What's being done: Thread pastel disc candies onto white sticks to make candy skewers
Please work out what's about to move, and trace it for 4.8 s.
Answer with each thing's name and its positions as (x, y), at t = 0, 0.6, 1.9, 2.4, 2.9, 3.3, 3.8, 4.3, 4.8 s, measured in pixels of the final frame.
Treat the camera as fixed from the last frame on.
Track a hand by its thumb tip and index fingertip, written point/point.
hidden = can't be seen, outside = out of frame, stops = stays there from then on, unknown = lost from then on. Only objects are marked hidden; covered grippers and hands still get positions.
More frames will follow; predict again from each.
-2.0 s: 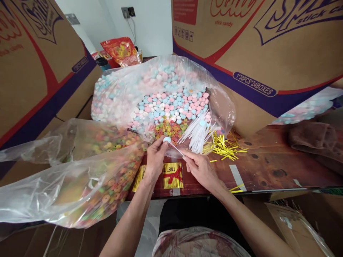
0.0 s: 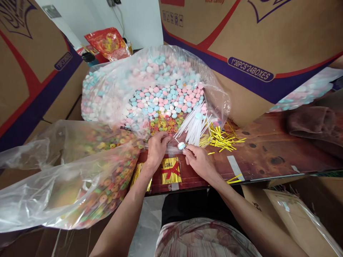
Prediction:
white candy skewer stick: (183, 148) (183, 148) (184, 151) (192, 169) (199, 183) (180, 153) stops
blue and white disc candy: (181, 146) (181, 145) (180, 132) (191, 149) (201, 163) (177, 147) stops
left hand: (167, 136)/(169, 135) (170, 132)/(171, 132) (141, 128)/(144, 124) (132, 123)/(135, 122) (131, 122)/(135, 120) (163, 134)/(169, 135) (162, 136)/(164, 136) (164, 140)/(169, 136) (166, 140)/(170, 137)
right hand: (185, 150)/(189, 160) (185, 150)/(188, 160) (173, 144)/(175, 144) unknown

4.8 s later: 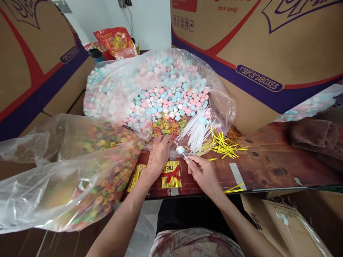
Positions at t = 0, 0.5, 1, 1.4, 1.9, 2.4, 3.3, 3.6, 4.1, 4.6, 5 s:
white candy skewer stick: (184, 156) (187, 156) (185, 156) (182, 161) (194, 151) (191, 154) (190, 153) (194, 152) (194, 154) (192, 154) (188, 155)
blue and white disc candy: (180, 150) (183, 150) (180, 151) (177, 156) (191, 146) (188, 150) (187, 150) (192, 148) (191, 150) (190, 151) (185, 152)
orange ring candy: hidden hidden (173, 141) (175, 152) (189, 142) (187, 145) (185, 145) (190, 143) (190, 145) (188, 146) (184, 147)
pink and blue disc candy: hidden hidden hidden hidden hidden hidden hidden (180, 109) (182, 129) (180, 136) (180, 139)
left hand: (169, 142)/(173, 139) (170, 143)/(175, 140) (176, 143)/(173, 139) (176, 147)/(170, 143) (180, 126)/(180, 128) (174, 121)/(179, 118) (181, 112)/(185, 110) (184, 116)/(185, 108) (185, 131)/(181, 125) (182, 138)/(180, 131) (179, 140)/(183, 136)
right hand: (186, 159)/(184, 166) (189, 158)/(191, 170) (189, 159)/(186, 167) (186, 164)/(185, 173) (194, 150)/(196, 161) (192, 153)/(192, 162) (191, 154)/(191, 164) (196, 151)/(196, 162) (195, 153)/(196, 165) (191, 154)/(192, 163) (187, 154)/(187, 163)

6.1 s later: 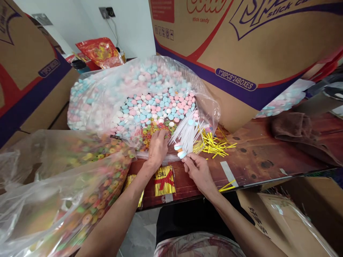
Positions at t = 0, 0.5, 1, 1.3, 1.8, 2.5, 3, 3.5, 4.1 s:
white candy skewer stick: (184, 158) (181, 158) (182, 159) (179, 162) (188, 151) (187, 154) (192, 151) (191, 153) (188, 157)
blue and white disc candy: (182, 154) (179, 155) (179, 156) (176, 159) (186, 148) (185, 150) (190, 148) (189, 149) (186, 154)
orange ring candy: (180, 151) (177, 151) (176, 154) (175, 155) (185, 144) (184, 147) (189, 144) (188, 146) (185, 150)
pink and blue disc candy: (178, 146) (174, 147) (173, 150) (172, 151) (184, 140) (182, 143) (188, 140) (187, 142) (182, 147)
yellow-orange ring candy: hidden (166, 140) (168, 145) (170, 148) (182, 135) (180, 137) (187, 134) (186, 137) (180, 142)
left hand: (166, 137)/(169, 134) (170, 140)/(167, 135) (167, 143)/(166, 140) (171, 147)/(168, 143) (171, 122)/(172, 126) (173, 120)/(176, 121) (174, 146)/(175, 150) (173, 149)/(174, 145) (173, 150)/(174, 149)
right hand: (183, 157)/(185, 166) (182, 158)/(185, 168) (184, 158)/(186, 168) (181, 162)/(182, 172) (189, 151)/(190, 163) (188, 154)/(188, 165) (191, 151)/(191, 162) (191, 153)/(192, 164) (189, 158)/(189, 167)

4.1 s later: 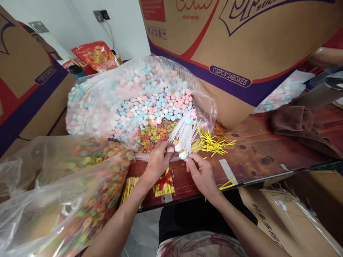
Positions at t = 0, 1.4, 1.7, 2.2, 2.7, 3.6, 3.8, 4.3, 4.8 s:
white candy skewer stick: (186, 157) (182, 165) (181, 165) (179, 166) (177, 164) (258, 150) stops
blue and white disc candy: (184, 154) (180, 164) (179, 163) (177, 163) (175, 161) (258, 143) stops
orange ring candy: (182, 151) (178, 160) (177, 160) (175, 160) (174, 158) (258, 140) stops
pink and blue disc candy: (179, 147) (174, 157) (173, 156) (172, 156) (172, 155) (257, 137) stops
yellow-orange ring candy: (176, 143) (171, 154) (171, 153) (170, 153) (202, 146) (257, 133) stops
pink and white disc candy: (170, 149) (168, 150) (168, 149) (169, 149) (170, 149) (257, 130) stops
left hand: (171, 151)/(173, 149) (168, 152)/(170, 150) (166, 151)/(168, 148) (168, 151)/(170, 146) (169, 149)/(169, 145) (164, 125)/(168, 124) (165, 118)/(166, 117) (166, 121)/(168, 122) (170, 121)/(175, 118)
right hand: (187, 158)/(188, 167) (184, 165)/(189, 176) (182, 164)/(187, 176) (180, 166)/(185, 175) (178, 163)/(181, 173) (197, 137)/(196, 136) (189, 135)/(187, 133) (189, 144)/(189, 143) (191, 145)/(188, 148)

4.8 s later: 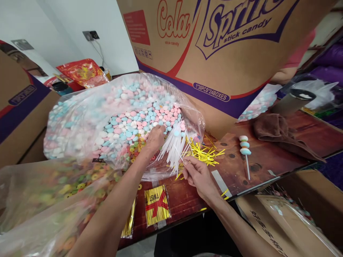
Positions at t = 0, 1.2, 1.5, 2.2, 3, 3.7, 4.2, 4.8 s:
white candy skewer stick: (185, 166) (171, 171) (168, 175) (168, 175) (169, 169) (168, 172) (167, 172) (168, 177)
blue and white disc candy: hidden (159, 164) (157, 163) (160, 166) (166, 167) (163, 169) (163, 170) (164, 174)
left hand: (162, 134)/(166, 131) (163, 166)/(160, 159) (161, 165)/(158, 159) (162, 168)/(162, 162) (154, 152)/(158, 150) (157, 156)/(153, 157) (157, 165)/(156, 159) (109, 152)/(114, 148)
right hand: (182, 160)/(180, 163) (173, 175)/(171, 179) (172, 178)/(167, 179) (171, 177)/(168, 184) (170, 170)/(174, 181) (168, 173)/(172, 184) (168, 173)/(173, 184) (169, 178)/(173, 188)

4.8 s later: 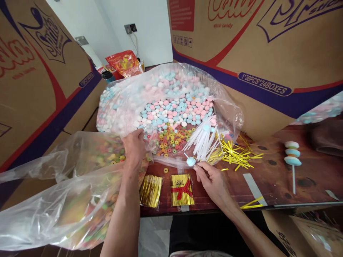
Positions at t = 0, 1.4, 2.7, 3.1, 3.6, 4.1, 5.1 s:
white candy skewer stick: (195, 165) (157, 130) (202, 163) (200, 164) (195, 160) (195, 161) (196, 163)
blue and white disc candy: (191, 161) (153, 125) (199, 158) (197, 160) (191, 156) (191, 157) (192, 160)
left hand: (143, 132)/(146, 130) (150, 137)/(152, 140) (174, 135)/(179, 132) (175, 135)/(177, 132) (182, 143)/(179, 140) (185, 150)/(180, 143) (189, 156)/(186, 150)
right hand: (196, 166)/(199, 177) (154, 132)/(157, 136) (203, 164)/(200, 170) (204, 166)/(200, 173) (197, 162)/(193, 168) (197, 162)/(195, 169) (199, 165)/(197, 174)

